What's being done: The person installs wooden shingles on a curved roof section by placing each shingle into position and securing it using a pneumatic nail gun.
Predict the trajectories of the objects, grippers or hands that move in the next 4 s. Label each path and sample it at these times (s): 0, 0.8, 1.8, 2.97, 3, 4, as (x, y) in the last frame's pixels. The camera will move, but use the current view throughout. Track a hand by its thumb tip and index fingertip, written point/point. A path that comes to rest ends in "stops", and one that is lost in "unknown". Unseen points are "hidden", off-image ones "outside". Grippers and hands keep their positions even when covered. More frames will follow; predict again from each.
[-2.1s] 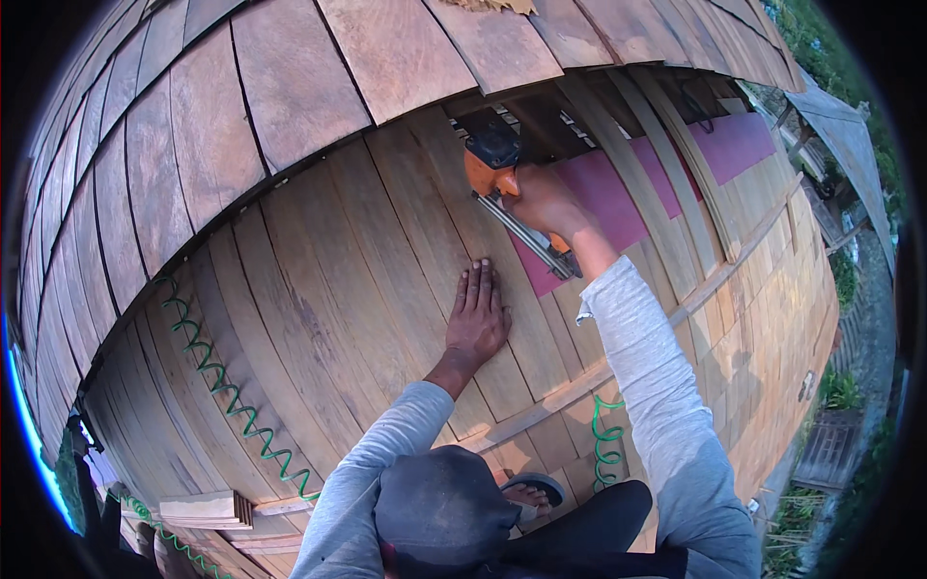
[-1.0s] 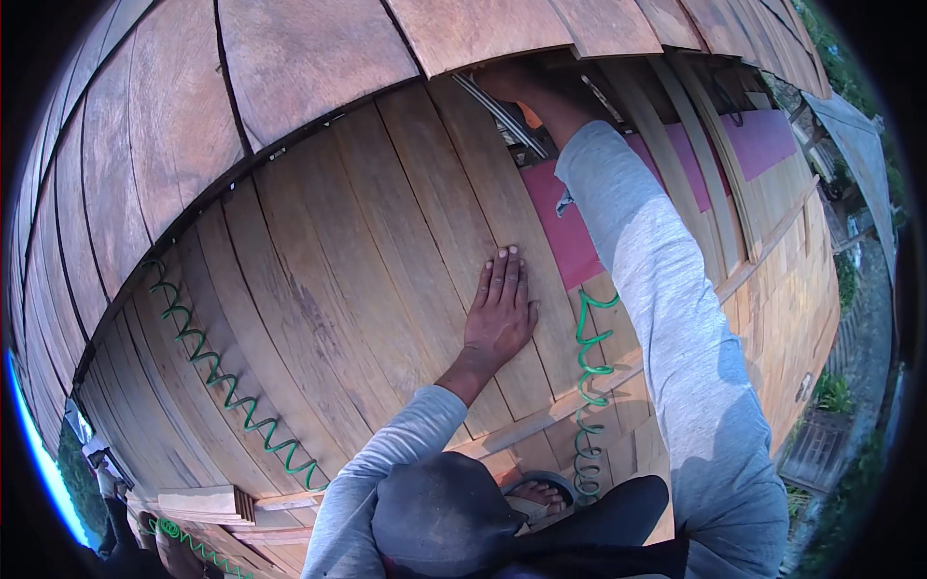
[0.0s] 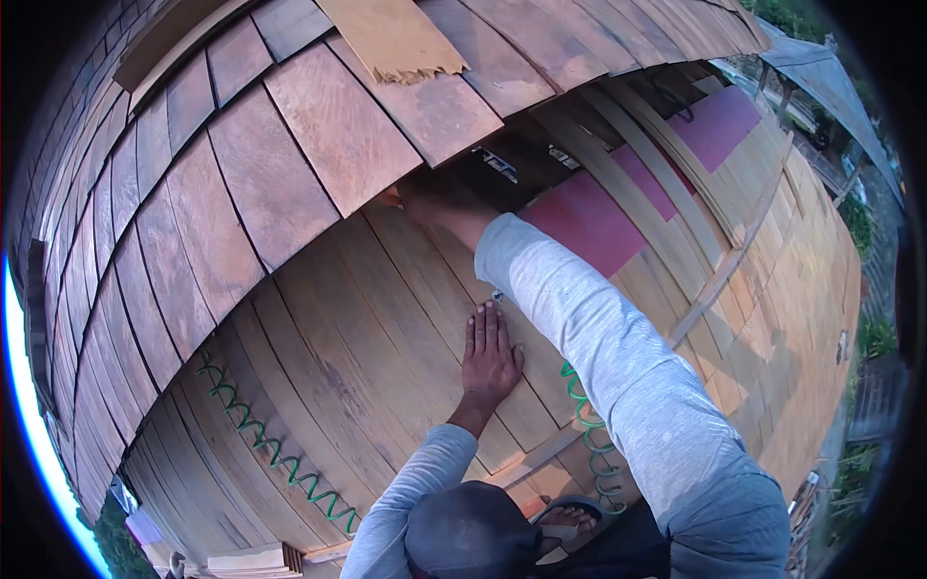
orange pneumatic nail gun: (391, 197) (677, 409) (679, 407) (684, 432) (685, 431) (698, 429)
green coiled air hose: (591, 427) (711, 533) (669, 565) (711, 517) (710, 508) hidden
long wooden shingle: (616, 185) (616, 185) (616, 185) (613, 200) (612, 198) (543, 296)
left hand: (514, 345)/(490, 311) (371, 232)/(396, 216) (292, 182)/(333, 124) (639, 250)/(649, 223) (641, 252)/(650, 225) (577, 312)/(557, 290)
right hand: (405, 202)/(394, 180) (683, 430)/(686, 414) (686, 427)/(687, 418) (693, 446)/(697, 424) (693, 446)/(697, 423) (699, 443)/(706, 429)

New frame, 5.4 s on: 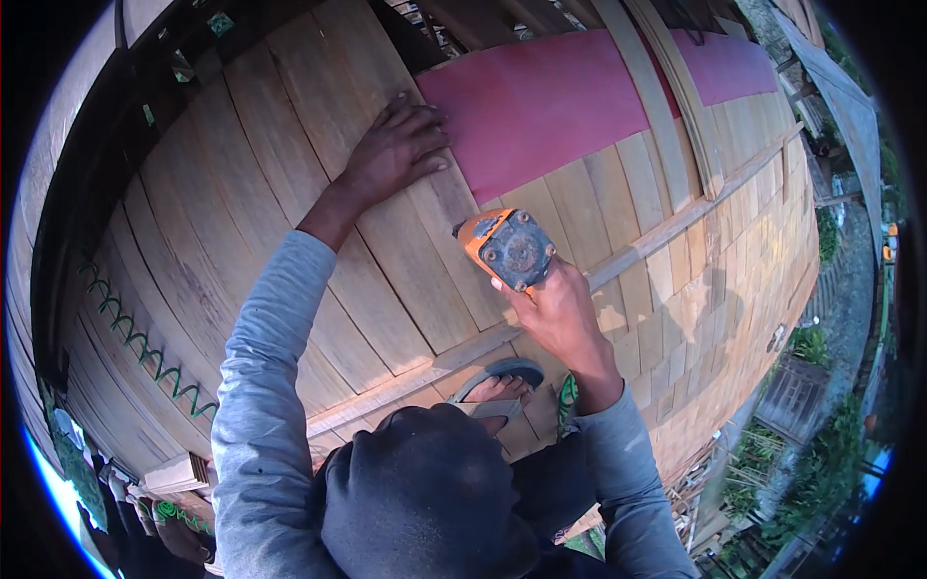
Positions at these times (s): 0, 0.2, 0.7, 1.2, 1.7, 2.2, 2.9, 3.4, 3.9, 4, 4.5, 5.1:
orange pneumatic nail gun: (507, 249) (500, 241) (497, 232) (487, 73) (414, 23) outside (652, 344) (643, 339) (644, 340) (643, 341) (651, 339) (651, 332)
green coiled air hose: (568, 398) (556, 404) (568, 424) (582, 383) (538, 285) (557, 315) (573, 458) (588, 466) (589, 467) (592, 468) (597, 468) (597, 444)
long wooden shingle: (413, 166) (415, 172) (417, 131) (412, 160) stops
wooden shingle with brown stain: (699, 96) (699, 96) (699, 96) (699, 96) (699, 96) (699, 96) (699, 96) (699, 96) (694, 76) (698, 79) (686, 78) (525, 161)
left hand: (442, 164)/(448, 136) (449, 164)/(452, 135) (450, 166)/(452, 141) (440, 163)/(413, 124) (440, 170)/(413, 132) (424, 165)/(399, 128) (525, 105)/(514, 85) (654, 164)/(671, 125) (679, 148)/(691, 115) (689, 142)/(709, 112) (674, 153)/(706, 139) (506, 216)/(564, 190)
right hand: (507, 281)/(512, 258) (496, 271)/(500, 249) (499, 269)/(505, 243) (484, 108)/(489, 86) outside (423, 30)/(425, 12) (644, 349)/(653, 344) (625, 352)/(644, 343) (628, 351)/(644, 345) (626, 352)/(642, 346) (639, 349)/(650, 343) (636, 346)/(650, 337)

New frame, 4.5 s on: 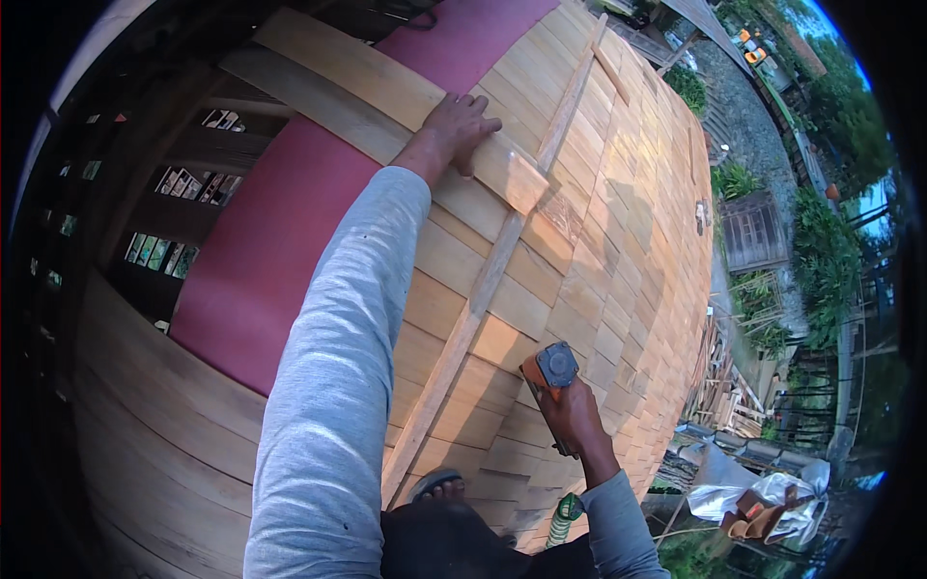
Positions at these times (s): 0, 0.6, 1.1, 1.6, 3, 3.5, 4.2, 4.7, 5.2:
orange pneumatic nail gun: (552, 373) (550, 364) (553, 370) (554, 366) (336, 367) (330, 373) (227, 245) (195, 210) (165, 234)
green coiled air hose: (565, 518) (561, 487) (559, 492) (559, 488) (494, 502) (490, 509) (467, 485) (400, 421) (394, 423)
wooden shingle with brown stain: (413, 98) (285, 330) (254, 344) (247, 352) (268, 356) (271, 359) (237, 336) stops
left hand: (465, 174)/(494, 131) (329, 377)/(359, 321) (339, 397)/(325, 360) (351, 379)/(318, 339) (396, 440)/(378, 407) (396, 437)/(381, 404) (306, 373)/(278, 340) (293, 340)/(251, 290) (288, 342)/(245, 291)
right hand: (544, 392)/(554, 376) (542, 386)/(553, 367) (547, 387)/(555, 370) (550, 384)/(555, 370) (361, 400)/(360, 370) (349, 405)/(348, 381) (247, 285)/(241, 251) (130, 192)/(137, 155) (109, 239)/(111, 208)

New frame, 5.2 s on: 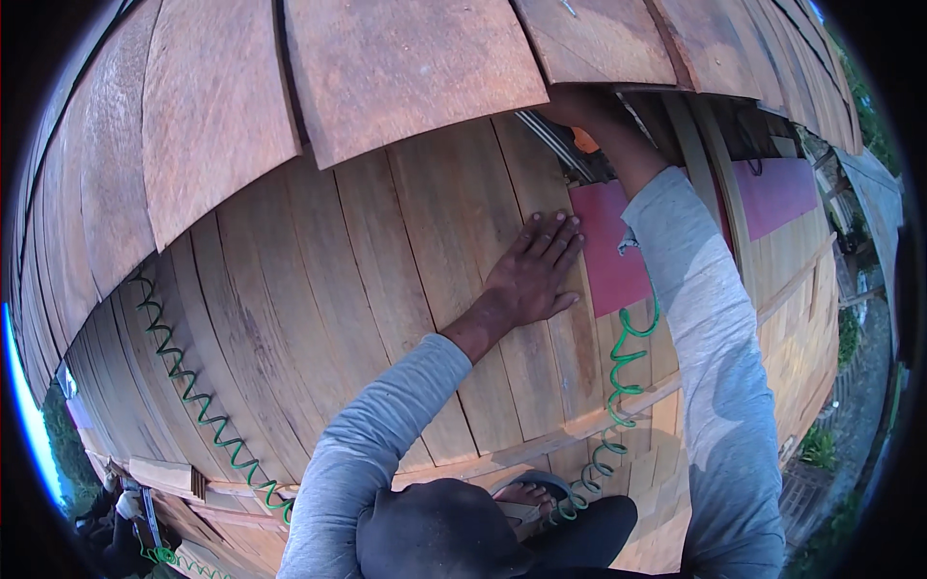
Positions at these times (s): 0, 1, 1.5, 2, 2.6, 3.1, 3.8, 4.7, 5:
orange pneumatic nail gun: (565, 138) (659, 459) (650, 459) (652, 463) stops
green coiled air hose: (620, 405) hidden hidden (603, 554) (591, 556) (606, 556) (598, 549) (600, 558) (594, 559)
long wooden shingle: (724, 188) (724, 188) (724, 188) (724, 188) (724, 188) (726, 212) (651, 240) (608, 279) (604, 262)
left hand: (573, 292)/(575, 232) (560, 258)/(557, 219) (686, 249)/(712, 224) (720, 257)/(739, 241) (707, 289)/(717, 256) (725, 277)/(744, 253) (645, 318)/(694, 310) (603, 348)/(621, 313) (600, 346)/(624, 311)
right hand: (518, 86)/(524, 68) (642, 467)/(654, 462) (634, 469)/(645, 465) (639, 475)/(648, 469) stops

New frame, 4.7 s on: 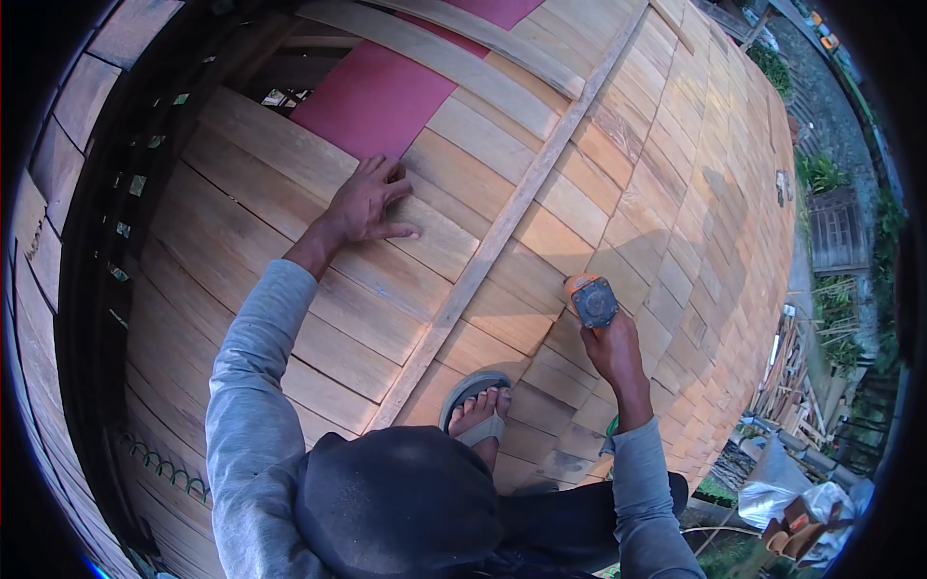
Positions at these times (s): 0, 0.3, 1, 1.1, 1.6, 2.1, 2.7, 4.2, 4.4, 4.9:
orange pneumatic nail gun: (591, 304) (596, 301) (539, 259) (501, 229) (424, 172) (392, 136) (266, 67) (703, 228) (666, 292) (639, 232)
green coiled air hose: (611, 434) (610, 438) (601, 426) (589, 423) (526, 374) (493, 369) (462, 259) (628, 435) (619, 438) (570, 408)
long wooden shingle: (355, 181) (343, 173) (343, 185) (338, 178) (343, 178) (314, 175) stops
left hand: (411, 235)/(404, 193) (413, 234)/(412, 189) (365, 185)/(358, 157) (344, 176)/(335, 149) (332, 168)/(334, 149) (326, 169)/(336, 150) (343, 170)/(348, 148) (184, 153)/(204, 117) (96, 147)/(108, 95) (140, 182)/(158, 154)
right hand: (583, 325)/(591, 305) (587, 328)/(591, 303) (531, 292)/(533, 268) (493, 264)/(497, 240) (419, 202)/(418, 179) (383, 164)/(384, 143) (232, 74)/(243, 56) (691, 238)/(695, 219) (657, 311)/(661, 298) (619, 246)/(628, 236)

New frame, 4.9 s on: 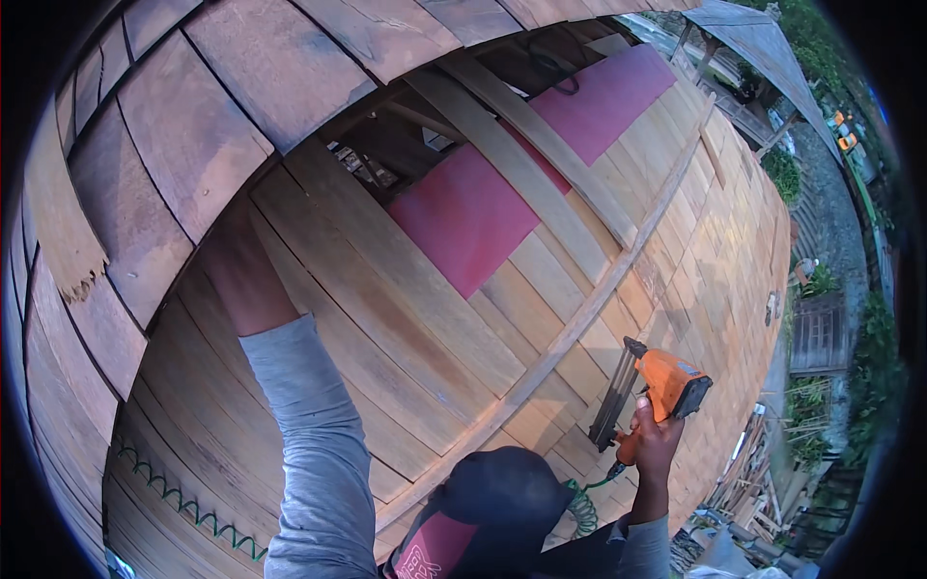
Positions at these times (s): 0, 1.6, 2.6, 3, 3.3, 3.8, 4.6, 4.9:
orange pneumatic nail gun: (659, 391) (697, 337) (700, 381) (698, 395) (699, 399) (698, 399) (693, 374) (699, 344)
green coiled air hose: (582, 507) (691, 420) (681, 430) (674, 441) (672, 448) (691, 452) (702, 437) (683, 424)
wooden shingle with dark streak: (550, 145) (550, 145) (549, 224) (538, 190) (554, 145) (590, 180) (572, 159) (487, 204)
long wooden shingle: hidden hidden (541, 241) (537, 202) (564, 150) (578, 195) (583, 157) (583, 157)
left hand: (202, 200)/(226, 172) (302, 267)/(320, 270) (568, 258)/(511, 274) (551, 216)/(489, 219) (560, 120)/(508, 109) (610, 225)/(550, 223) (546, 142)/(531, 143) (460, 234)/(458, 213)
right hand: (643, 399)/(650, 391) (688, 357)/(688, 351) (696, 391)/(692, 382) (693, 410)/(689, 401) (694, 414)/(691, 410) (695, 414)/(692, 406) (686, 391)/(687, 374) (698, 362)/(699, 347)

